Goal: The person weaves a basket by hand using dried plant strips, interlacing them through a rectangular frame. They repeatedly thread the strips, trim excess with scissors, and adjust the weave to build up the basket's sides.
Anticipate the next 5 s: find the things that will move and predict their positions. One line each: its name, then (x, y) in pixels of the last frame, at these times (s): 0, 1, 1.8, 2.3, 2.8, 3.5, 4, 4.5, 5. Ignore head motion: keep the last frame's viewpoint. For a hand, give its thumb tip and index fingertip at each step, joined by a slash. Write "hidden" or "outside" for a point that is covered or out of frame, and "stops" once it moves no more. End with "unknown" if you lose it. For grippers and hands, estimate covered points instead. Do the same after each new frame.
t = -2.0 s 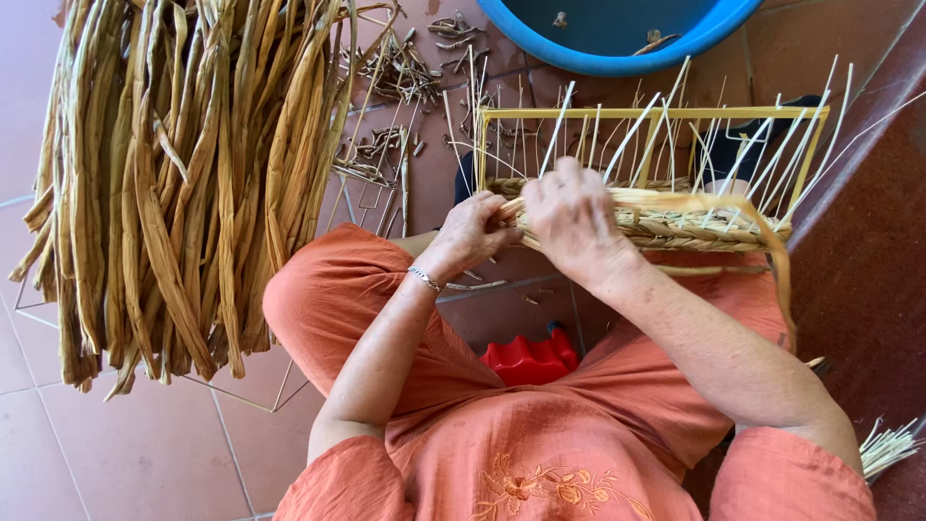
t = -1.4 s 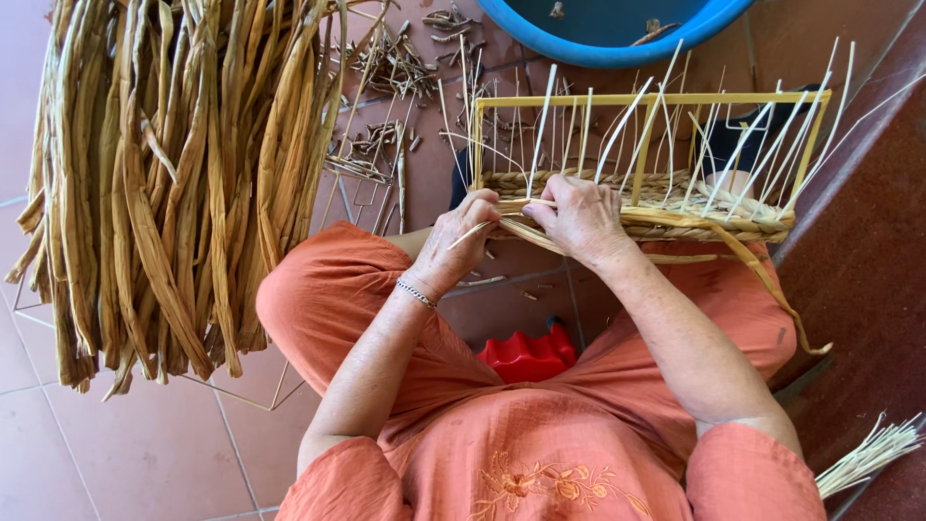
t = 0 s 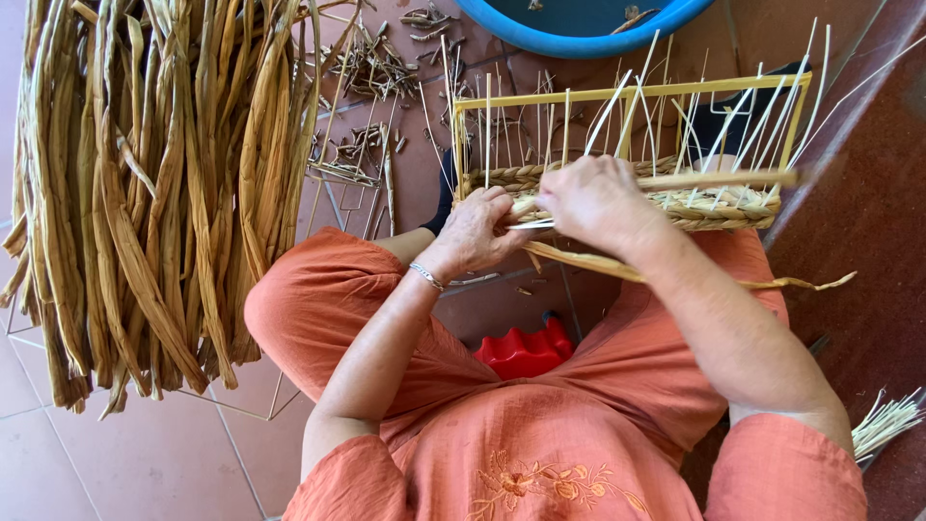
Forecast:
left hand: (522, 236)/(504, 226) (512, 198)/(497, 148) (536, 227)/(533, 213) (513, 239)/(523, 226) (532, 196)/(527, 184) (533, 229)/(557, 202) (552, 213)/(545, 197) (537, 199)/(527, 191) (552, 200)/(555, 195)
right hand: (545, 203)/(565, 214) (541, 252)/(578, 230) (556, 213)/(559, 220) (544, 207)/(559, 205) (563, 232)/(567, 222) (591, 205)/(599, 198) (593, 206)/(600, 201) (575, 215)/(594, 214) (611, 237)/(622, 236)

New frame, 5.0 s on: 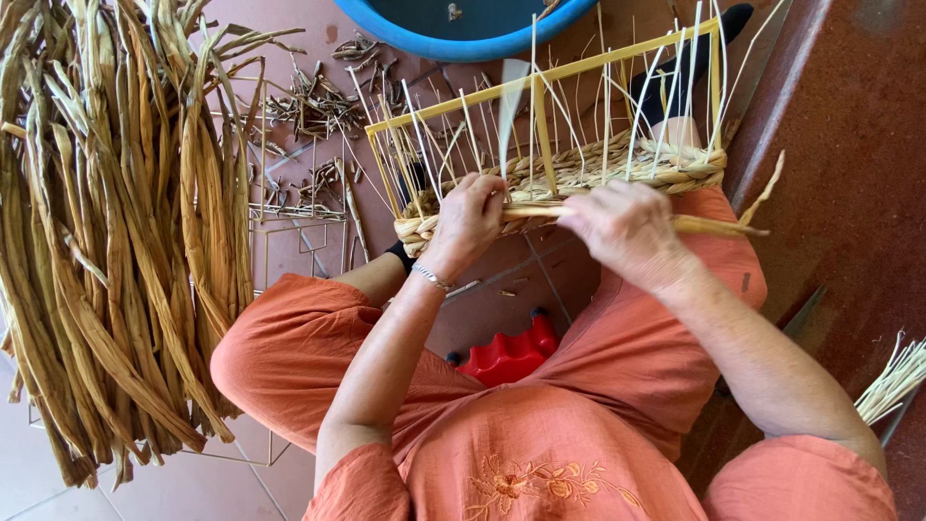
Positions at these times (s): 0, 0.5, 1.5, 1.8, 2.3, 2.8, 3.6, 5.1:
partly woven basket on yellow rectangular frame: (550, 145) (548, 148) (548, 148) (548, 151) (541, 150) (538, 148) (531, 154) (511, 169)
left hand: (500, 194)/(502, 188) (511, 202)/(510, 194) (514, 197)/(526, 178) (530, 232)/(527, 213) (516, 219)/(514, 204) (515, 190)/(490, 143) (517, 183)/(500, 160) (358, 210)/(356, 224)
right hand: (564, 217)/(575, 212) (572, 197)/(587, 195) (578, 228)/(581, 212) (567, 172)/(572, 177) (544, 200)/(565, 184) (569, 235)/(590, 198) (543, 164)/(536, 155) (621, 191)/(606, 199)

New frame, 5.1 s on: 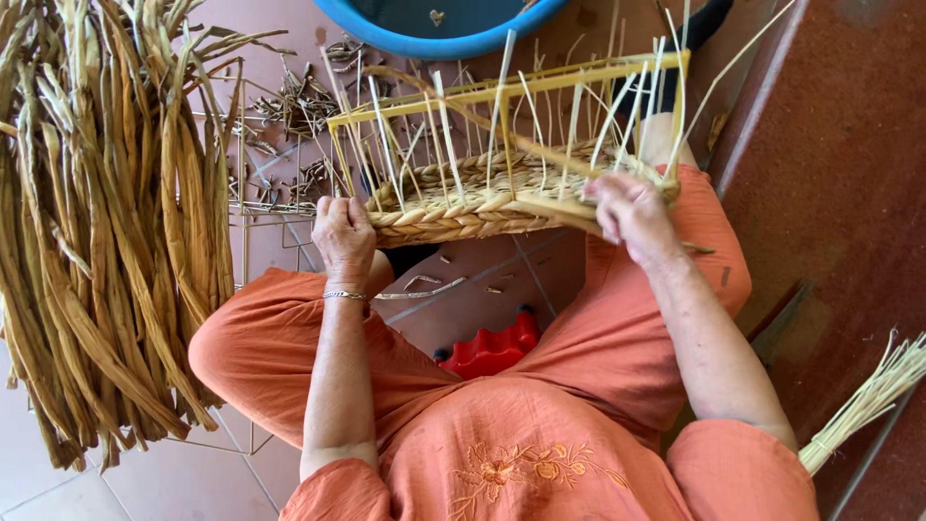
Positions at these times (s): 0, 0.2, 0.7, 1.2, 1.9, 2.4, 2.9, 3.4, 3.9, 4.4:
partly woven basket on yellow rectangular frame: (506, 162) (505, 155) (516, 152) (514, 142) (511, 147) (537, 150) (508, 155) (504, 136) stops
long dried plant strip: hidden hidden hidden hidden hidden hidden (188, 123) (637, 166) (485, 182) (550, 213)
left hand: (356, 198)/(354, 212) (353, 193)/(352, 203) (430, 195)/(430, 182) (502, 196)/(518, 180) (454, 192)/(459, 180) (154, 241)/(153, 242) (163, 203)/(159, 206) (462, 267)/(456, 243) (540, 253)/(553, 239) (644, 325)/(671, 299)
right hand: (610, 180)/(596, 188) (686, 172)/(672, 186) (673, 219)/(687, 214) (599, 179)/(599, 181) (578, 252)/(586, 255) (568, 235)/(586, 224) (506, 229)/(513, 221) (636, 142)/(615, 154) (656, 259)/(644, 228) (711, 297)/(743, 257)

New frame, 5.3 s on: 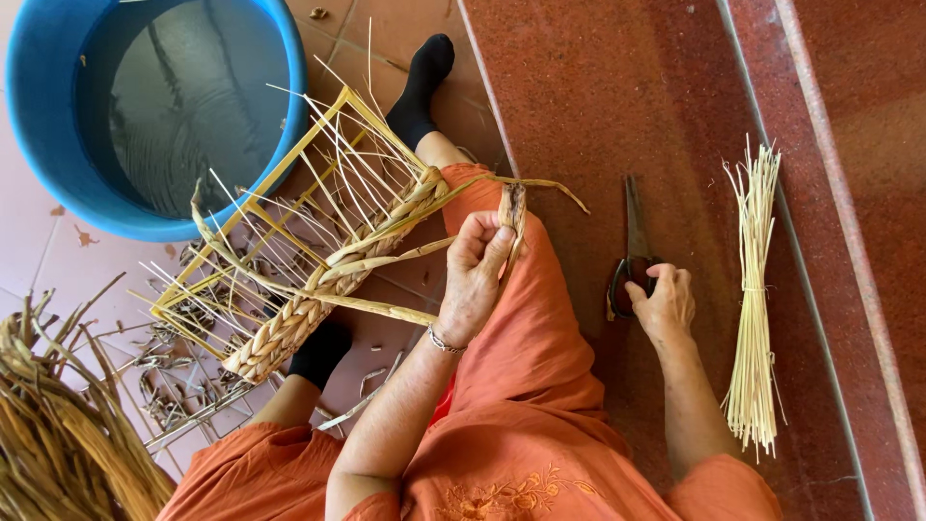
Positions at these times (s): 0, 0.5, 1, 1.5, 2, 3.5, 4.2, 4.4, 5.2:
black-handled scissors: (634, 258) (643, 260) (540, 274) (539, 284) (543, 288) (645, 244) stops
long dried plant strip: (369, 305) (363, 304) (366, 298) (363, 308) (365, 319) (360, 339) (518, 232) (515, 206) (569, 200)
left hand: (506, 233)/(511, 228) (493, 224)/(493, 211) (485, 230)/(493, 224) (487, 230)/(491, 229) (491, 228)/(495, 224) (490, 227)/(495, 201) (511, 257)/(507, 265) (494, 266)/(488, 278) (452, 370)/(449, 351)
right hand: (631, 289)/(654, 274) (632, 291)/(641, 255) (533, 342)/(553, 250) (531, 343)/(544, 260) (546, 337)/(541, 279) (607, 228)/(606, 217) (581, 85)/(563, 114) (593, 25)/(575, 57) unknown

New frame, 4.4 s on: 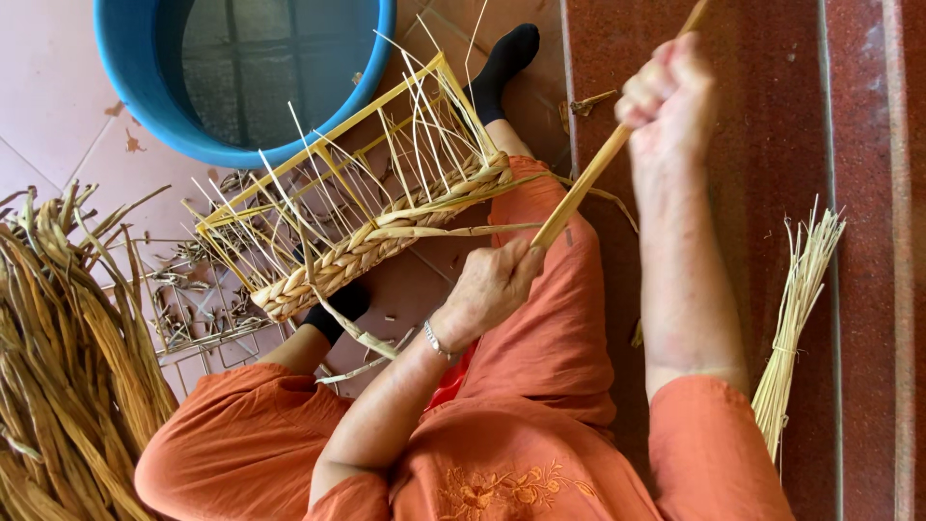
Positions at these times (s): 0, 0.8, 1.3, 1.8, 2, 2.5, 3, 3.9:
long dried plant strip: (572, 200) (645, 203) (457, 96) (557, 136) (541, 128) (571, 95) (564, 87) (580, 90)
left hand: (541, 255)/(529, 265) (479, 349)/(481, 330) (384, 256)/(385, 235) (384, 268)/(384, 253) (389, 259)/(389, 241) (404, 240)/(385, 184) (414, 226)/(392, 196) (410, 215)/(364, 177)

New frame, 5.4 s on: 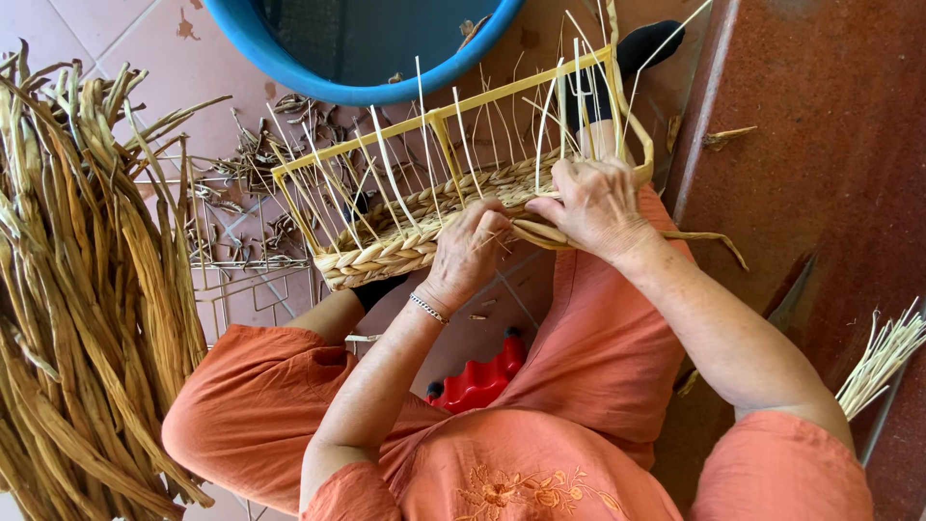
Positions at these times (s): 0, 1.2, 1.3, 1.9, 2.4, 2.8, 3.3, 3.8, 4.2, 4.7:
long dried plant strip: (642, 145) (670, 118) (683, 138) (654, 172) (697, 255) (711, 236) (692, 109) (677, 143) (687, 201) (678, 174)
left hand: (504, 232)/(501, 223) (530, 238)/(530, 214) (536, 231)/(528, 216) (522, 221)/(519, 213) (521, 193)/(492, 144) (532, 189)/(540, 169) (559, 212)/(540, 202) (544, 208)/(545, 200) (543, 185)/(531, 174) (544, 181)/(524, 144)
right hand: (527, 206)/(562, 191) (535, 193)/(564, 180) (576, 188)/(592, 194) (542, 189)/(573, 184) (689, 216)/(718, 219) (601, 248)/(611, 225) (594, 169)/(616, 170) (561, 188)/(596, 166) (584, 204)/(609, 195) (595, 206)/(606, 202)

